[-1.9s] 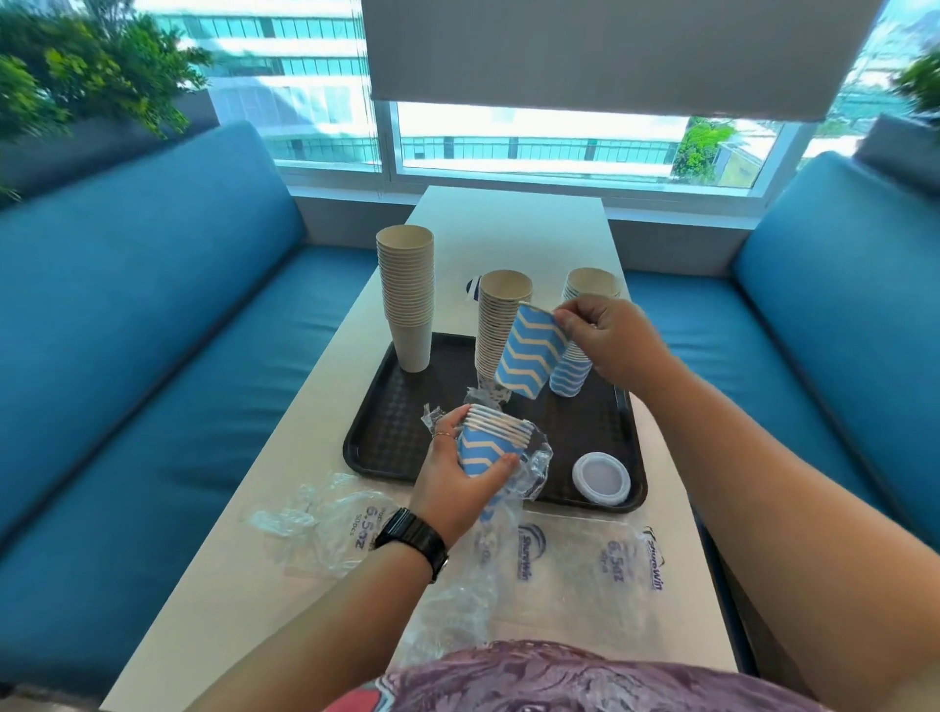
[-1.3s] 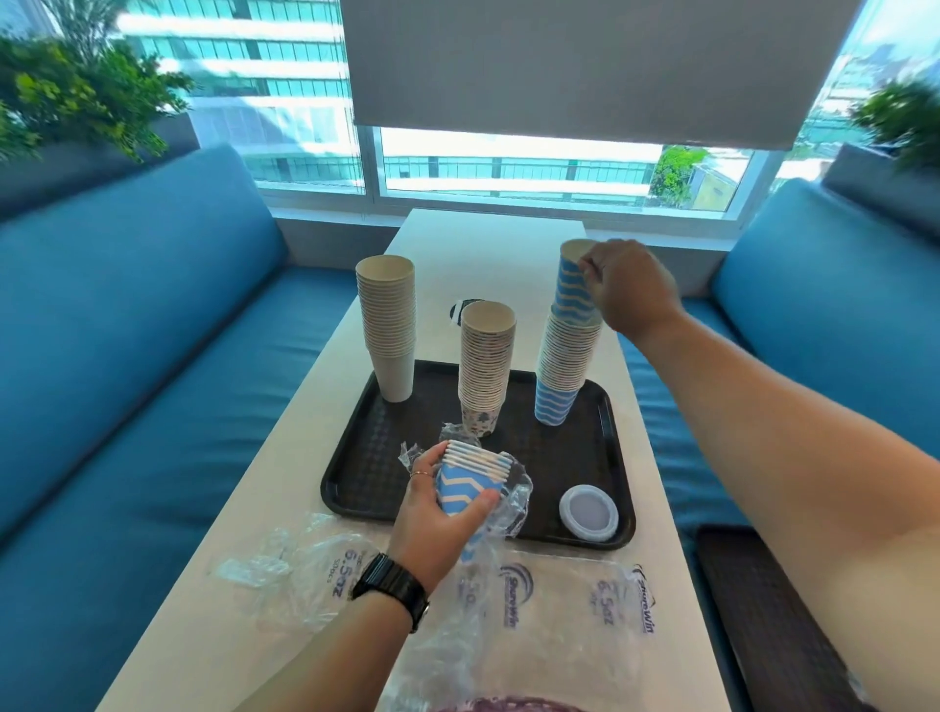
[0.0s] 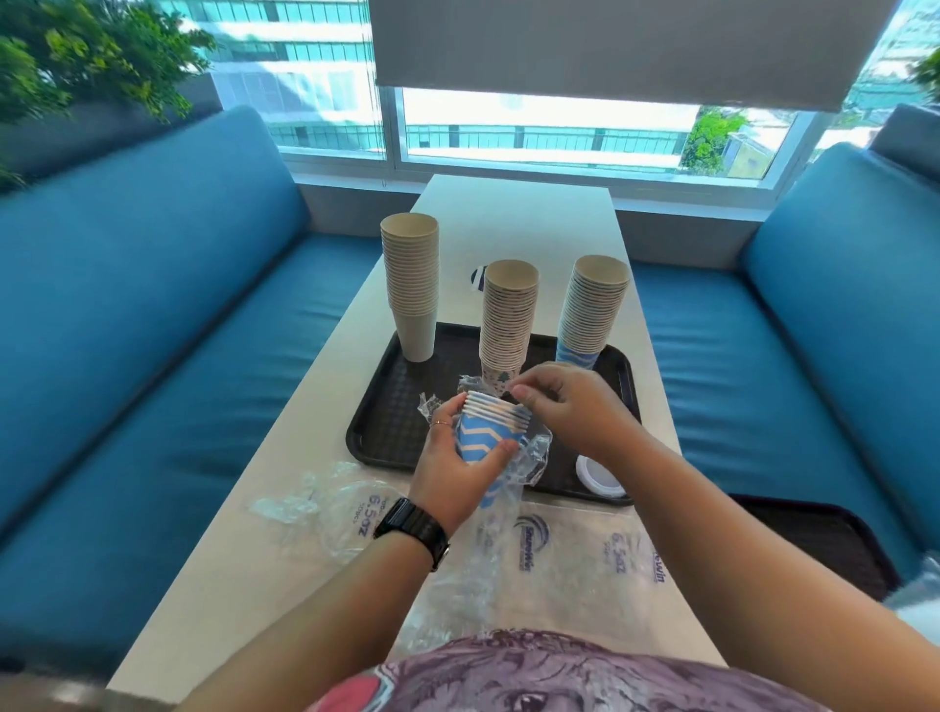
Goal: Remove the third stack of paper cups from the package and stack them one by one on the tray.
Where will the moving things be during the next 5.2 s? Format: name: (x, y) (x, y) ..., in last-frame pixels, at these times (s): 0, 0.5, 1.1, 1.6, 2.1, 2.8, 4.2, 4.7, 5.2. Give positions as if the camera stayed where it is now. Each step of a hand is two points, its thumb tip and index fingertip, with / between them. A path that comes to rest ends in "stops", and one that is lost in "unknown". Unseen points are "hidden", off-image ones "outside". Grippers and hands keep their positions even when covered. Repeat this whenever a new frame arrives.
blue wavy-striped paper cup: hidden (493, 410) (492, 413) (510, 378) (582, 242) (595, 264) (600, 275) stops
blue wavy-striped paper cup: hidden hidden hidden hidden hidden hidden (486, 418) (488, 415) (512, 377)
right hand: (515, 389)/(506, 388) (513, 406)/(504, 407) (513, 404)/(505, 409) (538, 353)/(536, 357) (615, 204)/(609, 207) (615, 269)/(606, 269) (506, 407)/(499, 415) (509, 403)/(505, 410) (540, 344)/(538, 350)

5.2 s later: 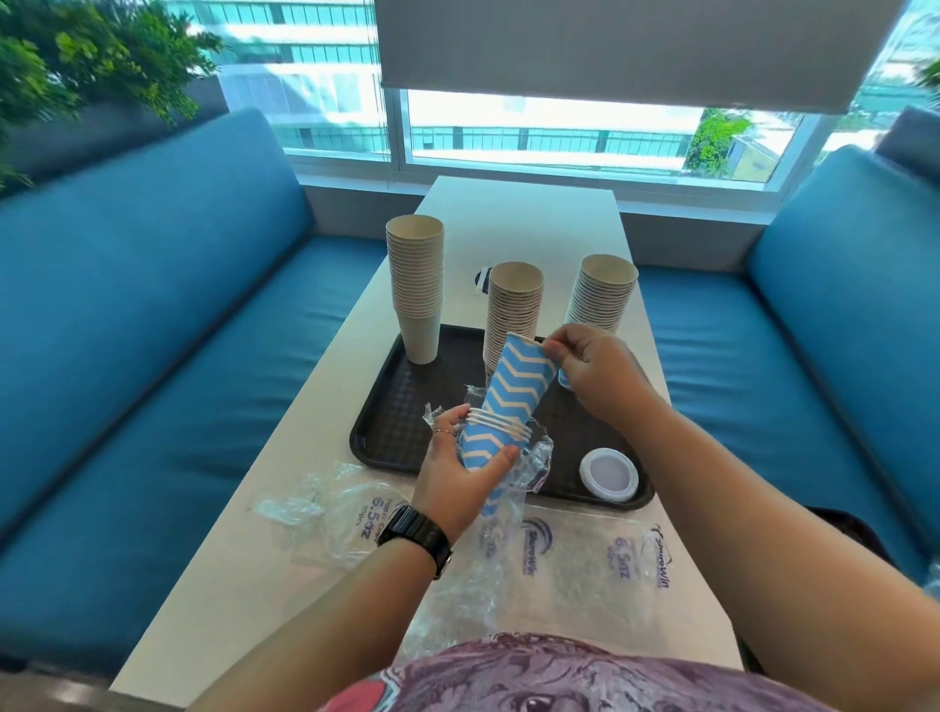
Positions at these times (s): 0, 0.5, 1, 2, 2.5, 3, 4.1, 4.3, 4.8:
blue wavy-striped paper cup: (519, 379) (609, 230) (603, 260) (609, 272) (609, 272) (609, 272) hidden hidden hidden
blue wavy-striped paper cup: hidden hidden hidden hidden (489, 426) (502, 417) (615, 221) (616, 234) (603, 263)
right hand: (547, 345)/(544, 351) (651, 192)/(642, 197) (621, 261)/(614, 264) (519, 389)/(512, 387) (517, 420)/(508, 422) (528, 409)/(520, 415) (650, 185)/(640, 191) (643, 208)/(633, 211) (623, 270)/(611, 271)

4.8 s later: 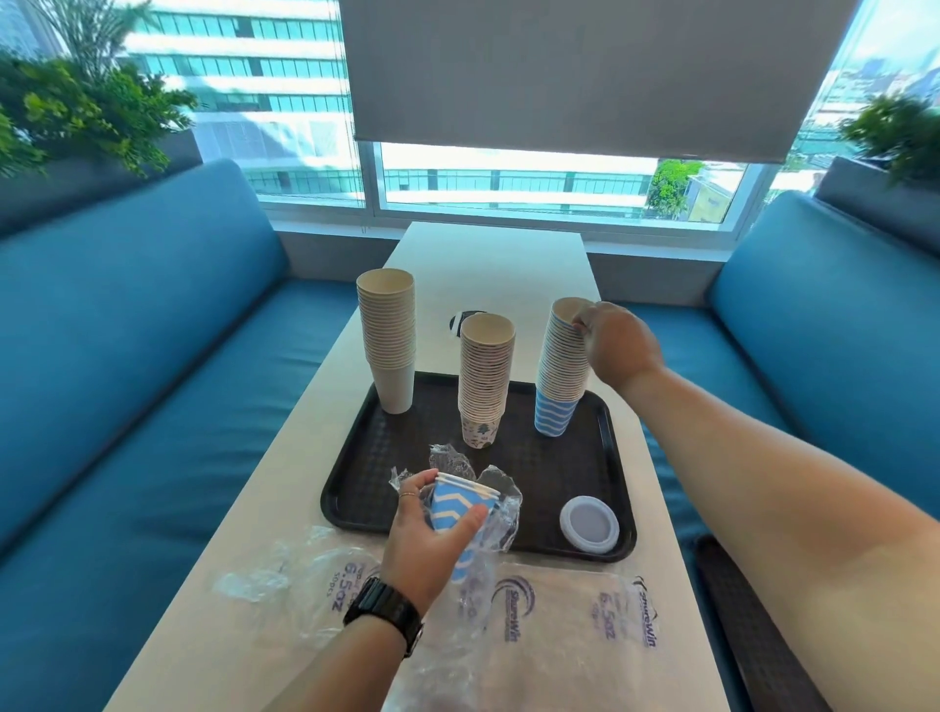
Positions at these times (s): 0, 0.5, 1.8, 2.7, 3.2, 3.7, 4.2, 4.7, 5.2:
blue wavy-striped paper cup: hidden hidden (464, 487) (536, 335) (583, 290) (572, 313) (576, 320) stops
blue wavy-striped paper cup: hidden hidden hidden (459, 516) (456, 512) (455, 510) (457, 509) (457, 507) (461, 489)
right hand: (588, 321)/(578, 321) (544, 360)/(538, 341) (490, 475)/(484, 483) (568, 303)/(563, 305) (606, 270)/(599, 272) (585, 317)/(576, 316) (503, 399)/(502, 393) (487, 496)/(476, 488) (490, 466)/(486, 465)

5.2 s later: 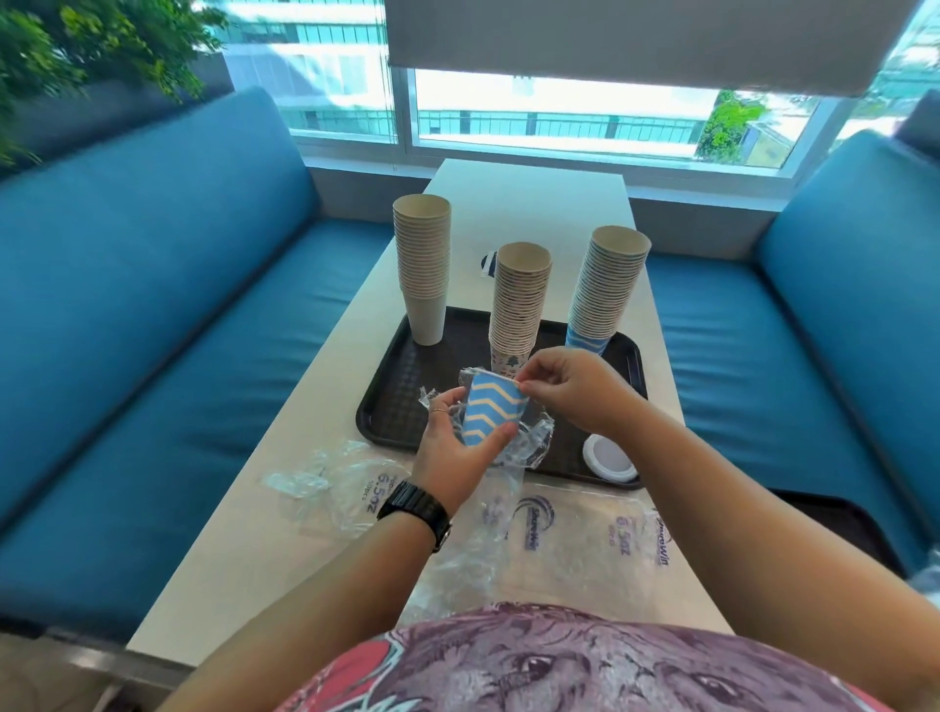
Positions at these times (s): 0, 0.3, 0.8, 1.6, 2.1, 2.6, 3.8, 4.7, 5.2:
blue wavy-striped paper cup: (492, 408) (521, 335) (618, 199) (611, 237) stops
clear plastic cup sleeve: (479, 493) (477, 495) (484, 486) (481, 483) (471, 487) (457, 492) (505, 467) (481, 488) (491, 501)
left hand: (511, 426)/(467, 393) (517, 430)/(468, 392) (517, 425)/(470, 389) (509, 426)/(466, 389) (519, 451)/(483, 388) (476, 411)/(469, 411) (405, 395)/(396, 391) (368, 420)/(364, 420) (395, 438)/(386, 446)
right hand: (521, 388)/(517, 386) (557, 312)/(550, 310) (654, 179)/(640, 178) (629, 240)/(624, 242) (611, 290)/(606, 266) (565, 381)/(558, 365) (619, 458)/(585, 475) (576, 485)/(599, 492) (588, 464)/(589, 469)

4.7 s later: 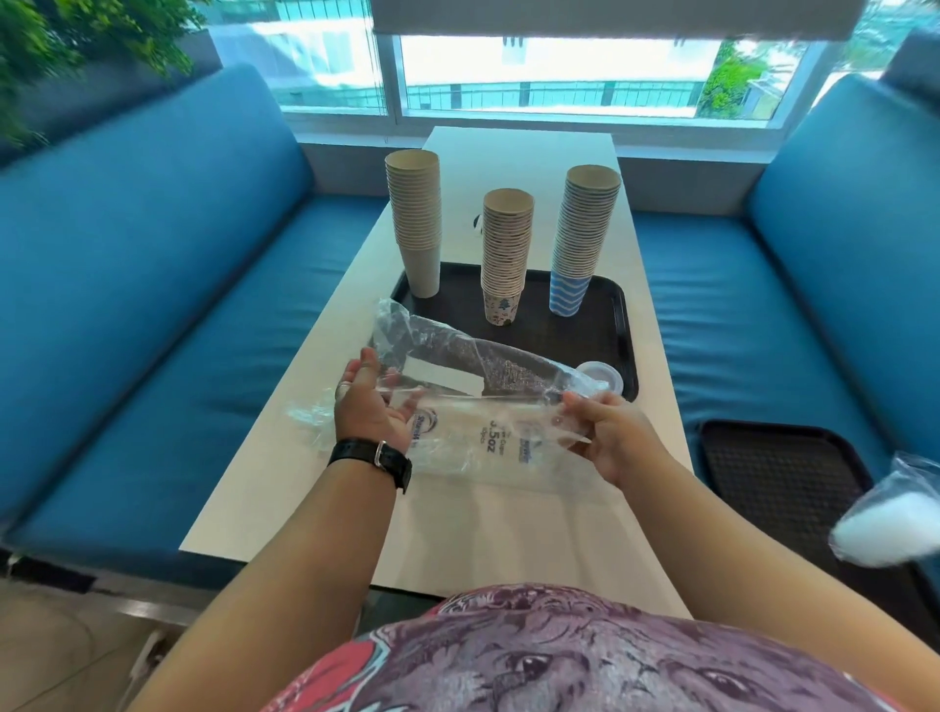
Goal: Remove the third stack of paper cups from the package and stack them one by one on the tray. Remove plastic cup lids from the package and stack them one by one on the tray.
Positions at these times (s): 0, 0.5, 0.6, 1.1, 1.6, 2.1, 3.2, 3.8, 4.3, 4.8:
clear plastic cup sleeve: (476, 399) (484, 410) (488, 417) (494, 426) (508, 424) (504, 434) (469, 436) (451, 426) stops
clear bag of plastic cup lids: (889, 523) (889, 523) (889, 523) (889, 523) (889, 523) (889, 523) (889, 523) (889, 523) outside outside
left hand: (373, 347)/(370, 351) (398, 362)/(390, 373) (402, 375)/(399, 389) (394, 403)/(386, 409) (502, 396)/(498, 357) (534, 452)/(529, 412) (421, 429)/(395, 387) (694, 445)/(693, 385) (919, 500)/(915, 449) (939, 492)/(913, 478)
right hand: (561, 398)/(581, 402) (570, 378)/(572, 384) (580, 370)/(595, 391) (593, 390)/(606, 410) (577, 385)/(578, 387) (552, 451)/(546, 420) (542, 452)/(573, 415) (775, 454)/(783, 446) outside outside

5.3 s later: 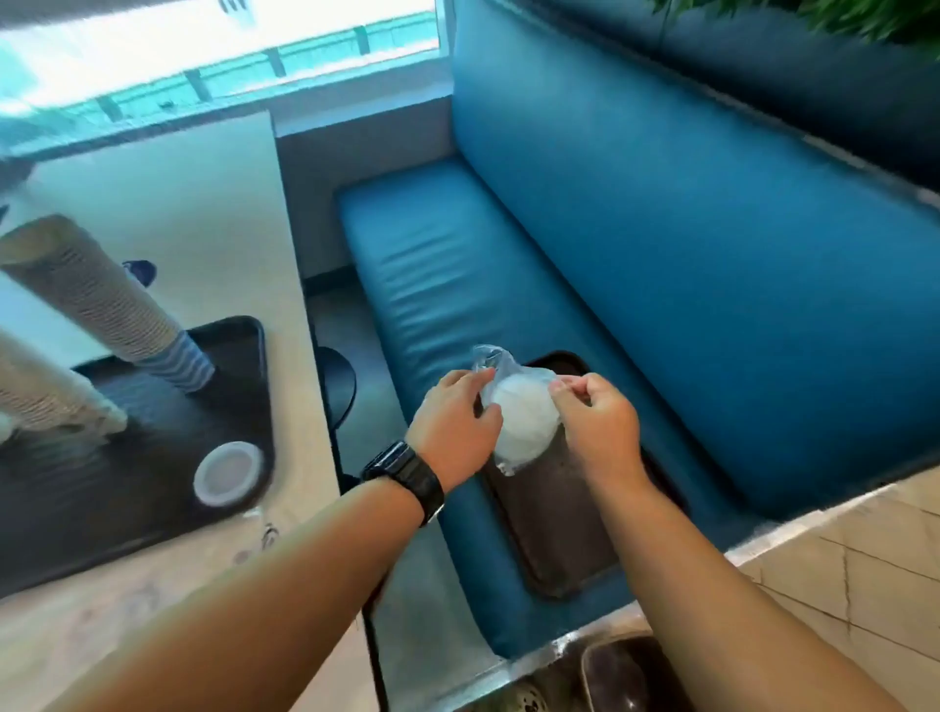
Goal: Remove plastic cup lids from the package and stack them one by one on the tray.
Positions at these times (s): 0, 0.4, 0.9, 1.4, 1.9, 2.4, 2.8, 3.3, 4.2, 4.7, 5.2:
clear bag of plastic cup lids: (521, 413) (241, 485) outside (8, 702) (100, 650) (83, 666) (94, 662) (121, 647) (147, 636) (142, 634) (169, 624)
left hand: (492, 402)/(489, 366) (52, 503)/(79, 433) outside outside outside outside outside outside outside outside outside
right hand: (554, 385)/(553, 395) (203, 419)/(206, 460) outside outside outside outside outside outside outside/(125, 708) outside outside/(152, 675)

